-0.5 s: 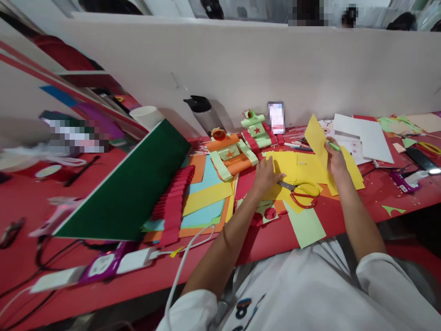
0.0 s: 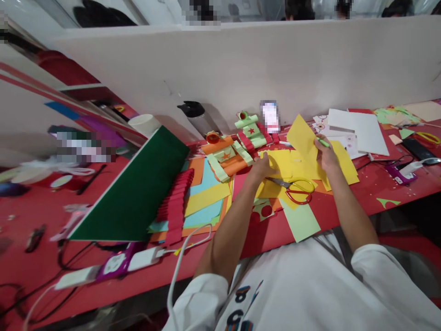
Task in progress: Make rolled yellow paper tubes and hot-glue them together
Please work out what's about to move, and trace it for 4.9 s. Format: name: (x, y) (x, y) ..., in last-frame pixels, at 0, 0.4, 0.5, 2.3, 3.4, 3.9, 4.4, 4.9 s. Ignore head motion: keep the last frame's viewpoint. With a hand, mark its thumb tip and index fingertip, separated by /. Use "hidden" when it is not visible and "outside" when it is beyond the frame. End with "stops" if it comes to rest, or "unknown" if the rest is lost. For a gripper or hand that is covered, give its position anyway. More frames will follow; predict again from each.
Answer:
light green pen: (323, 143) (323, 143) (323, 143) (295, 168) (277, 185) (307, 172) (289, 158) (288, 163)
rectangular yellow paper sheet: (302, 139) (302, 139) (302, 139) (274, 180) (253, 167) (270, 184) (271, 185) (268, 188)
notched yellow paper sheet: (284, 165) (285, 161) (283, 160) hidden (251, 149) (276, 159) hidden hidden
scissors with red and yellow handles: (293, 188) (293, 188) (293, 188) (293, 188) (299, 179) (322, 188) (317, 186) (317, 186)
left hand: (277, 172)/(265, 153) (268, 164)/(264, 155) (266, 162)/(266, 158) unknown
right hand: (313, 141)/(318, 137) (314, 140)/(317, 137) (314, 140)/(317, 137) (289, 174)/(288, 174) (285, 195)/(277, 193) (310, 178)/(303, 172) (285, 165)/(285, 163) (279, 167)/(285, 168)

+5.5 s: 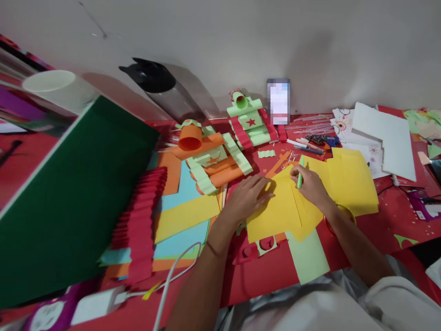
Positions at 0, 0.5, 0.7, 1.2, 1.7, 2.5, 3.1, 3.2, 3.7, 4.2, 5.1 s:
light green pen: (300, 174) (301, 171) (302, 172) (307, 172) (310, 172) (312, 171) (311, 171) (310, 170) (310, 171) (310, 171) (304, 173)
rectangular yellow paper sheet: (274, 209) (275, 208) (277, 205) (275, 194) (275, 188) (276, 189) (277, 189) (278, 192) (279, 193) (279, 193) (277, 201)
left hand: (271, 193)/(270, 186) (272, 196)/(269, 185) (273, 193)/(266, 185) (263, 178)/(258, 164) unknown
right hand: (292, 177)/(290, 177) (293, 177)/(289, 173) (289, 180)/(289, 168) (292, 176)/(294, 167) (294, 174)/(298, 166) (295, 171)/(300, 167) (295, 172)/(299, 167) (295, 172)/(299, 166) (295, 172)/(298, 167) (295, 174)/(299, 167) (297, 183)/(292, 173)

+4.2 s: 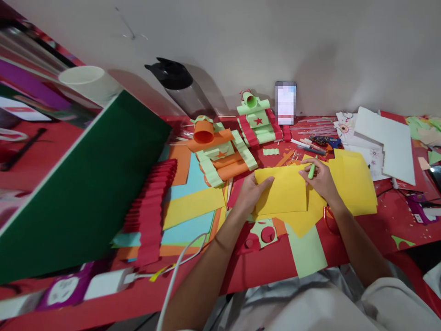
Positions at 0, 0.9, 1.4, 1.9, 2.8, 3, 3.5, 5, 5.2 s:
light green pen: (311, 170) (306, 173) (306, 172) (307, 172) (301, 178) (300, 177) (324, 165) (302, 180) (302, 180)
rectangular yellow paper sheet: (281, 189) (278, 197) (278, 197) (277, 197) (276, 201) stops
left hand: (277, 177)/(272, 176) (271, 186)/(265, 179) (272, 186)/(263, 182) (270, 187)/(261, 186) (273, 189)/(275, 182) (273, 191)/(282, 186) (272, 194)/(284, 189) stops
right hand: (298, 172)/(301, 166) (299, 181)/(295, 171) (300, 181)/(293, 171) (301, 182)/(294, 172) (295, 185)/(290, 178) (295, 186)/(289, 179) (311, 162)/(303, 163) (292, 182)/(295, 183) (291, 182)/(296, 183)

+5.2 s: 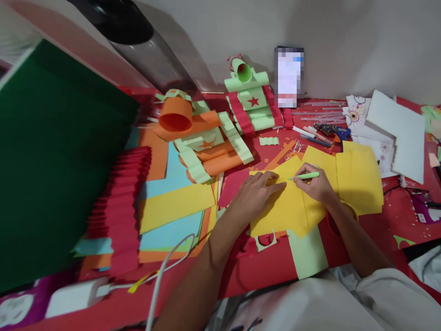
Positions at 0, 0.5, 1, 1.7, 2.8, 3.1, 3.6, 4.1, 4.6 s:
light green pen: (305, 176) (306, 175) (317, 185) (322, 184) (310, 180) (310, 179) (310, 176) (313, 172) (307, 174)
rectangular yellow paper sheet: (277, 203) (278, 204) (287, 218) (289, 206) (288, 205) (285, 210) (283, 208) stops
notched yellow paper sheet: hidden hidden (282, 181) (272, 235) (268, 230) (268, 234) (266, 232) (268, 233) (265, 239)
left hand: (271, 190)/(284, 185) (274, 186)/(284, 180) (264, 180)/(266, 169) (261, 185)/(265, 166) (259, 175)/(265, 172) (257, 172)/(262, 174) (265, 178)/(267, 174) (267, 177)/(264, 168) (265, 176)/(266, 166)
right hand: (293, 177)/(298, 179) (296, 178)/(293, 174) (305, 195)/(305, 192) (309, 191)/(308, 190) (301, 183)/(299, 179) (300, 185)/(300, 178) (298, 180)/(300, 172) (301, 175)/(307, 167) (300, 178)/(304, 169)

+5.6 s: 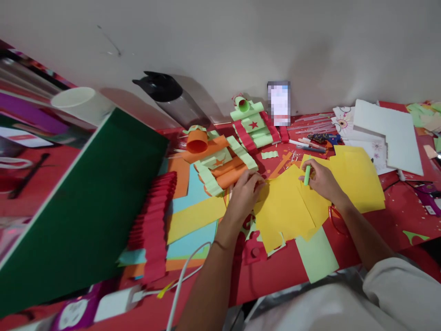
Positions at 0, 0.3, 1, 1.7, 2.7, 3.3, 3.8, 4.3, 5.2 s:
rectangular yellow paper sheet: (284, 207) (284, 207) (283, 199) (286, 197) (283, 200) (284, 208) stops
left hand: (262, 182)/(264, 184) (264, 181)/(263, 182) (264, 178)/(259, 174) (266, 178)/(263, 181) (267, 181)/(261, 185) (270, 188)/(278, 183) (276, 193)/(283, 187) stops
right hand: (300, 178)/(302, 171) (297, 181)/(302, 172) (300, 176)/(308, 169) (302, 173)/(309, 168) (301, 173)/(308, 167) (300, 183)/(299, 178) (298, 173)/(294, 173) (295, 180)/(297, 181) (296, 180)/(297, 181)

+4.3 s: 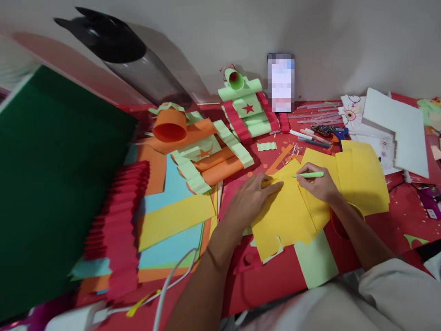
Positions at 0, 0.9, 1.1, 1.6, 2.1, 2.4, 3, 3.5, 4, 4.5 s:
light green pen: (309, 175) (308, 174) (309, 175) (312, 174) (315, 178) (314, 181) (313, 178) (318, 171) stops
rectangular yellow paper sheet: (283, 211) (283, 211) (283, 211) (282, 208) (282, 213) (283, 209) (282, 208) (282, 200) (282, 202) (284, 203)
left hand: (273, 190)/(281, 184) (275, 190)/(281, 185) (274, 190)/(281, 185) (264, 184)/(276, 175) (271, 188)/(274, 184) (255, 178)/(263, 174) (262, 184)/(266, 176) (262, 176)/(262, 169) (267, 179)/(254, 184) (266, 176)/(256, 188)
right hand: (297, 178)/(298, 178) (297, 178)/(298, 179) (297, 178)/(299, 178) (299, 177)/(297, 169) (300, 184)/(300, 179) (302, 183)/(301, 183) (302, 182)/(300, 179) (304, 174)/(311, 166) (304, 172)/(313, 163) (305, 169)/(314, 163)

